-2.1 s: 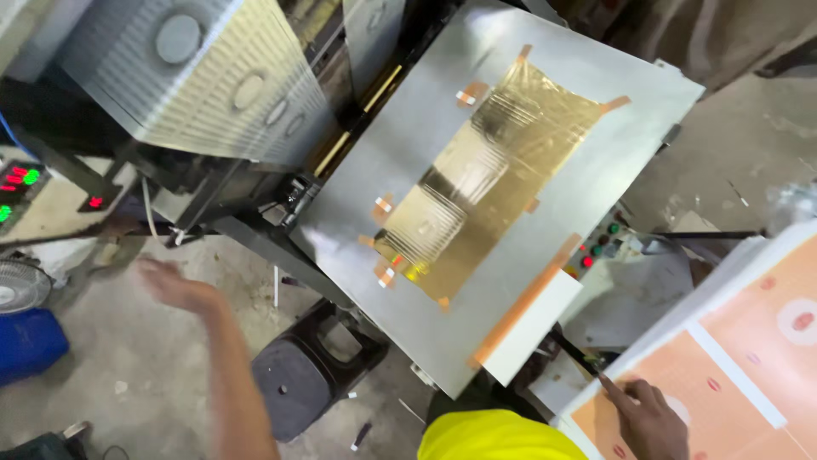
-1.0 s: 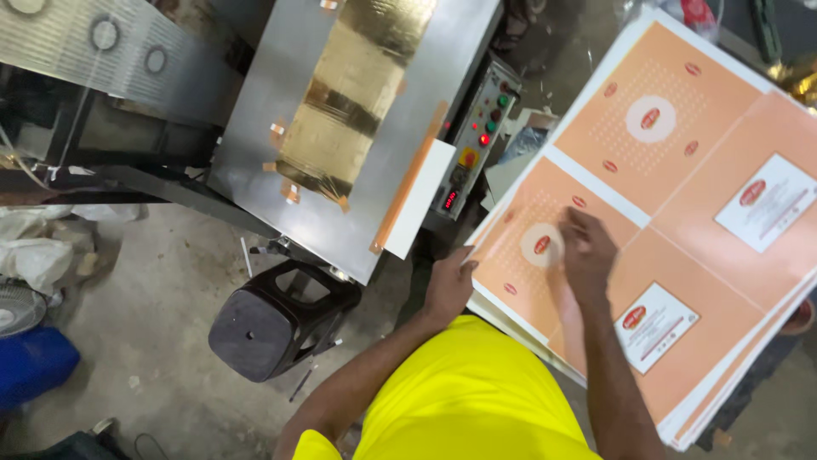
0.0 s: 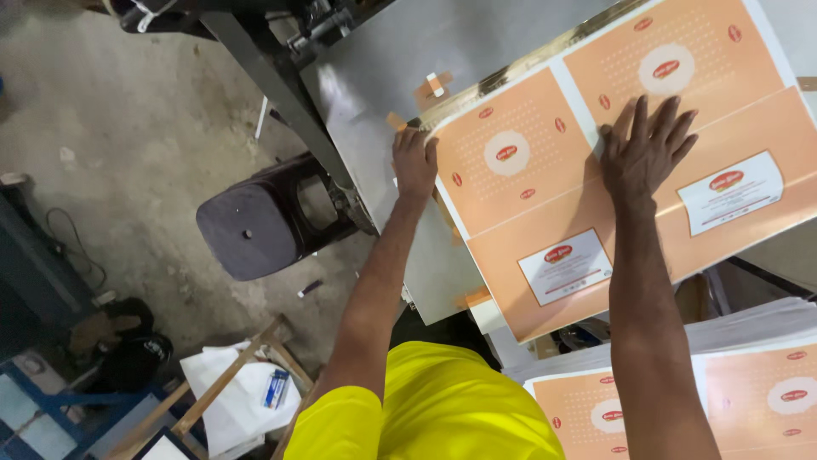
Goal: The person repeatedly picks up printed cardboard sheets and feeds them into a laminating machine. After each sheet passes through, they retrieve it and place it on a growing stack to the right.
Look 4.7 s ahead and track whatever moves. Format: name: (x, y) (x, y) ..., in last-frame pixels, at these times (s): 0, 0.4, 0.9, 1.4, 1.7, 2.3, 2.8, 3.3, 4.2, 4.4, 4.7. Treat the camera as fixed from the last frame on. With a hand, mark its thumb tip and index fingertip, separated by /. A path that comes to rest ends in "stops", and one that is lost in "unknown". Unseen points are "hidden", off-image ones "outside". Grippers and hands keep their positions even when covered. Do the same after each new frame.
orange printed cardboard sheet: (619, 172) (583, 150) (605, 166) (605, 166) (605, 166) (605, 166) (605, 166) (605, 166) (605, 166) (605, 166) hidden
orange printed cardboard sheet: (721, 415) (721, 415) (721, 415) (721, 415) (721, 415) (721, 415) (695, 431) (709, 458) (803, 373) (703, 242) (606, 153)
left hand: (438, 133)/(431, 124) (406, 119)/(397, 115) (353, 142)/(346, 126) (362, 344)/(365, 341) (374, 345)/(378, 343) (454, 333)/(455, 320) (547, 388)/(562, 369) (558, 410)/(560, 400) (551, 204)/(550, 191) (480, 141)/(475, 134) (427, 128)/(421, 119)
right hand: (600, 113)/(643, 78) (638, 154)/(685, 124) (679, 261)/(679, 251) (642, 241)/(632, 236) (655, 238)/(642, 232) (637, 426)/(640, 425) (632, 399)/(630, 396) (651, 411)/(657, 407) outside (709, 67)/(777, 28) (573, 54)/(618, 6)

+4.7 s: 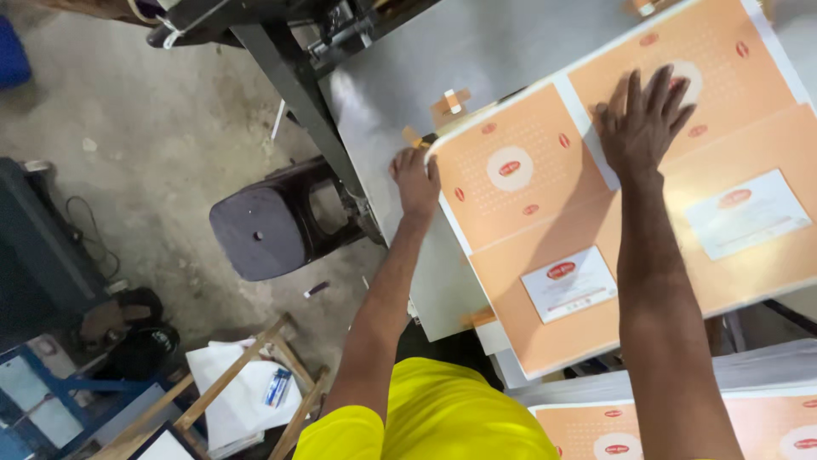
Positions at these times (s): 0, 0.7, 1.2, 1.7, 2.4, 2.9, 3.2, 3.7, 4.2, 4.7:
orange printed cardboard sheet: (619, 189) (593, 119) (593, 119) (593, 119) (593, 119) hidden hidden hidden hidden hidden
orange printed cardboard sheet: (734, 432) (734, 432) outside outside (727, 285) (599, 179) (587, 128) (544, 137) (473, 151) (331, 181)
orange printed cardboard sheet: hidden hidden hidden hidden (731, 434) (731, 434) (731, 434) outside outside outside
left hand: (437, 149)/(431, 139) (424, 190)/(427, 178) (546, 440)/(563, 408) (567, 455)/(579, 456) (504, 163)/(501, 154) (416, 132)/(410, 120) (391, 92)/(384, 89) (559, 403)/(569, 372) (545, 437)/(555, 432) (601, 449)/(622, 446)
right hand: (589, 86)/(638, 40) (665, 441)/(664, 431) (640, 451)/(640, 448) (676, 455)/outside (749, 152)/outside (580, 103)/(621, 56) (672, 285)/(698, 280) (627, 425)/(626, 424) (645, 433)/(648, 431) outside

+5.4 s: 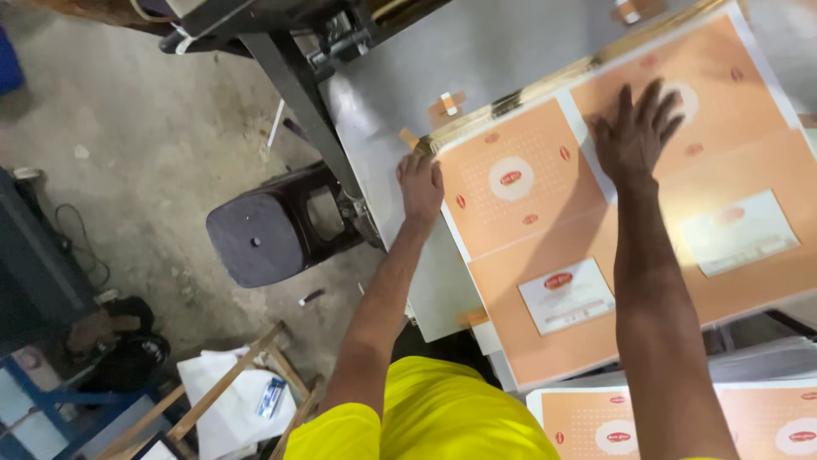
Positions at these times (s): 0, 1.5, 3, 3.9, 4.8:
orange printed cardboard sheet: (615, 204) (416, 16) hidden hidden hidden
orange printed cardboard sheet: (728, 424) outside (580, 166) hidden (431, 33)
orange printed cardboard sheet: hidden hidden (707, 391) outside outside
left hand: (439, 159)/(436, 150) (548, 418)/(563, 406) (414, 136)/(405, 127) (544, 411)/(559, 375) (542, 436)/(559, 402)
right hand: (584, 105)/(625, 62) (636, 412)/(636, 409) (572, 91)/(611, 43) (615, 431)/(614, 433) (554, 442)/(568, 436)

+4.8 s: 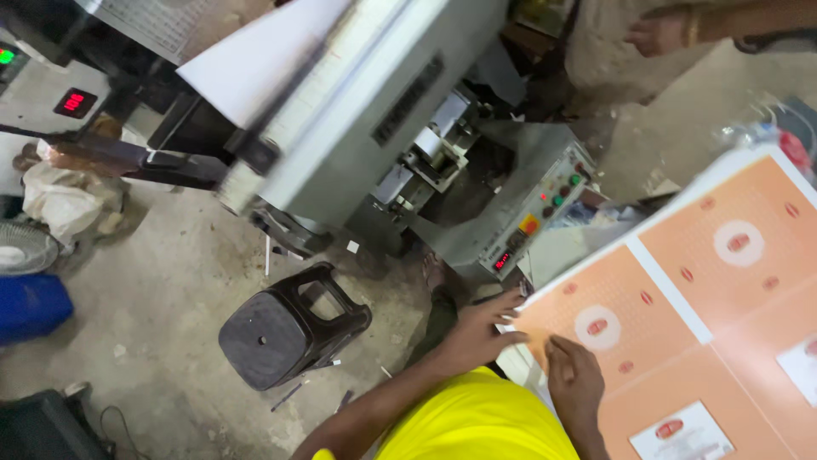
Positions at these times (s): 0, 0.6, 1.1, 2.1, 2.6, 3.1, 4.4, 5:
orange printed cardboard sheet: (709, 341) (704, 343) (704, 343) (702, 331) (707, 334) (703, 337) (463, 150) (464, 149)
left hand: (510, 330)/(509, 294) outside/(12, 61) (344, 242)/(339, 228) (528, 334)/(528, 298) (539, 338)/(550, 306) (519, 316)/(531, 293) (333, 188)/(328, 183) (365, 329)/(364, 334)
right hand: (545, 350)/(555, 340) (540, 339)/(550, 335) (526, 324)/(522, 298) (538, 336)/(548, 336) (594, 342)/(600, 329) (711, 241)/(765, 213) (491, 134)/(501, 106) (571, 186)/(563, 185)

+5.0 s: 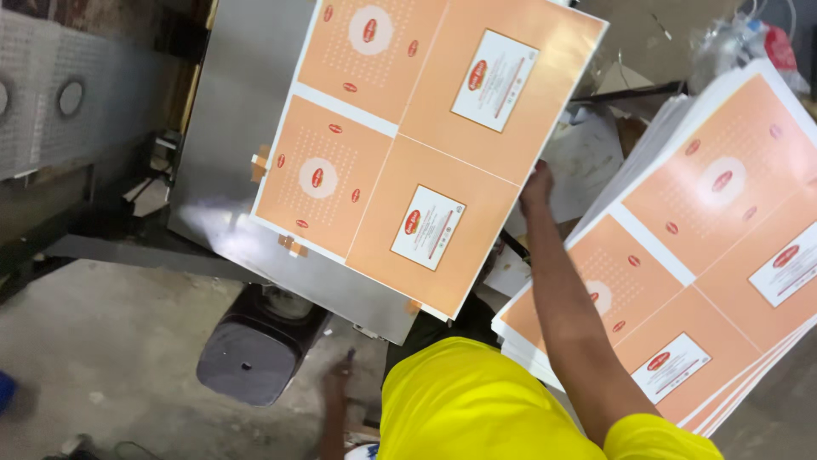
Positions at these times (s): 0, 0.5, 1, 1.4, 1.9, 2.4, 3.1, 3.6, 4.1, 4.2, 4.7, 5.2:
orange printed cardboard sheet: (693, 282) (693, 282) (693, 282) (693, 282) (688, 278) (708, 303) (628, 154) (414, 120) (308, 97) (255, 104) (255, 104) hidden
orange printed cardboard sheet: hidden hidden hidden hidden hidden hidden (708, 217) (708, 217) (708, 217) (708, 217) (674, 249) (670, 246)
left hand: (348, 347)/(349, 349) (376, 385)/(379, 385) (400, 369)/(406, 369) (408, 371)/(418, 369) (507, 320)/(500, 290) (522, 332)/(521, 324) (340, 216)/(338, 201) (265, 204)/(253, 199) (159, 198)/(140, 192) (137, 220)/(120, 211) (512, 325)/(490, 282) (535, 326)/(546, 314)
right hand: (531, 143)/(520, 139) (515, 140)/(504, 138) (592, 162)/(598, 150) (693, 346)/(704, 346) (626, 336)/(628, 345) (627, 440)/(633, 408) (598, 10)/outside (313, 79)/(305, 20) (485, 160)/(486, 143) (561, 215)/(561, 210) (621, 286)/(623, 287) (640, 272)/(649, 265)

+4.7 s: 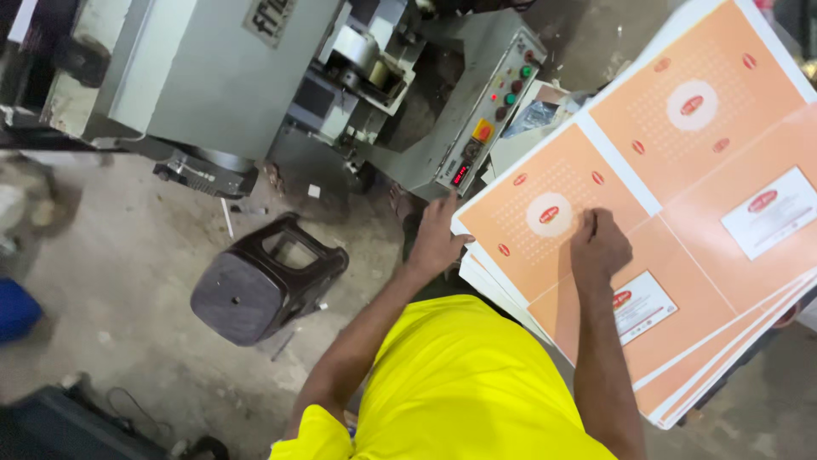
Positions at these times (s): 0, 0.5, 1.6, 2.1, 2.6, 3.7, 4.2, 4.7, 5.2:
orange printed cardboard sheet: (659, 213) (649, 199) (403, 45) outside hidden outside outside hidden hidden
orange printed cardboard sheet: hidden hidden (596, 126) (596, 126) (647, 205) (597, 111) (408, 34) (355, 25) outside
left hand: (471, 236)/(453, 189) (487, 223)/(496, 208) (270, 109)/(262, 105) (184, 79)/(169, 73) (443, 207)/(426, 162) (350, 107)/(354, 91) (278, 103)/(272, 100) (235, 110)/(228, 114) (376, 123)/(362, 100)
right hand: (586, 216)/(588, 218) (602, 195)/(611, 189) outside (458, 31)/(460, 13) (569, 213)/(571, 212) outside outside outside (554, 213)/(556, 211)

